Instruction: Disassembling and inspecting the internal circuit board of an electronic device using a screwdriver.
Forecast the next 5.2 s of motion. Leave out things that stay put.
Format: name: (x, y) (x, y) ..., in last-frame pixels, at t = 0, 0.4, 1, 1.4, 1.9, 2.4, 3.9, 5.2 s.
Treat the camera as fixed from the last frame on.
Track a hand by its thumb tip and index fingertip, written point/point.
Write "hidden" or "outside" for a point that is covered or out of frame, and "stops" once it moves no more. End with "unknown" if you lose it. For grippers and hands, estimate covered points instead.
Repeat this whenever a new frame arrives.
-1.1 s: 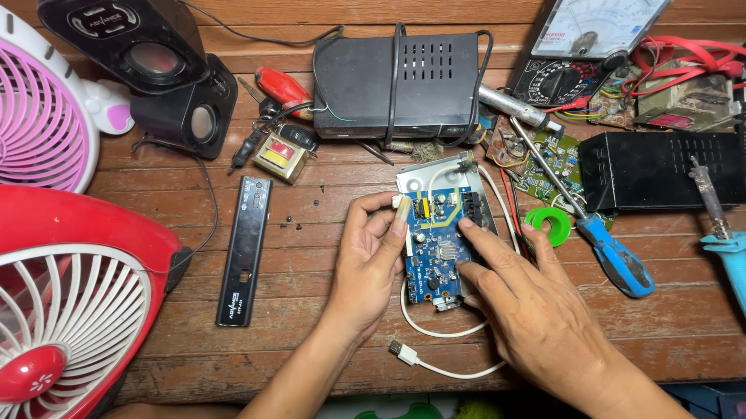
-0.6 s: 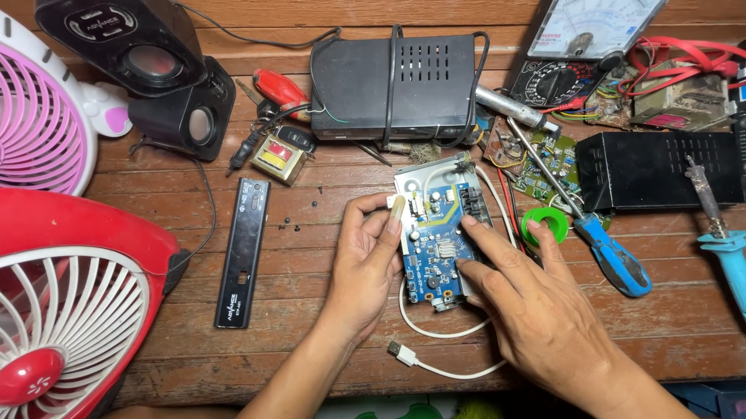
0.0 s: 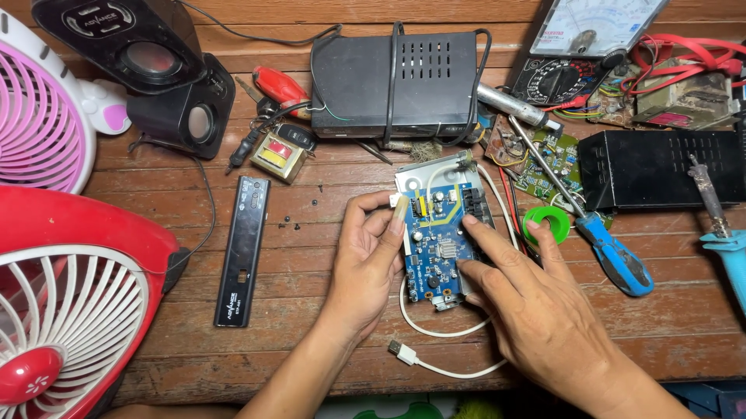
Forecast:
blue circuit board: (443, 242) (443, 242) (442, 244) (443, 243) (447, 241) (443, 238) (449, 236) (464, 238)
left hand: (402, 220)/(395, 202) (402, 220)/(395, 202) (397, 218)/(394, 202) (396, 216)/(395, 206) (397, 215)/(396, 208) (394, 215)/(395, 203) (405, 221)/(399, 194) (406, 226)/(401, 223)
right hand: (478, 288)/(465, 265) (476, 289)/(464, 268) (477, 292)/(464, 268) (486, 290)/(469, 263) (490, 287)/(491, 246) (474, 288)/(488, 246) (451, 311)/(475, 246) (464, 315)/(487, 245)

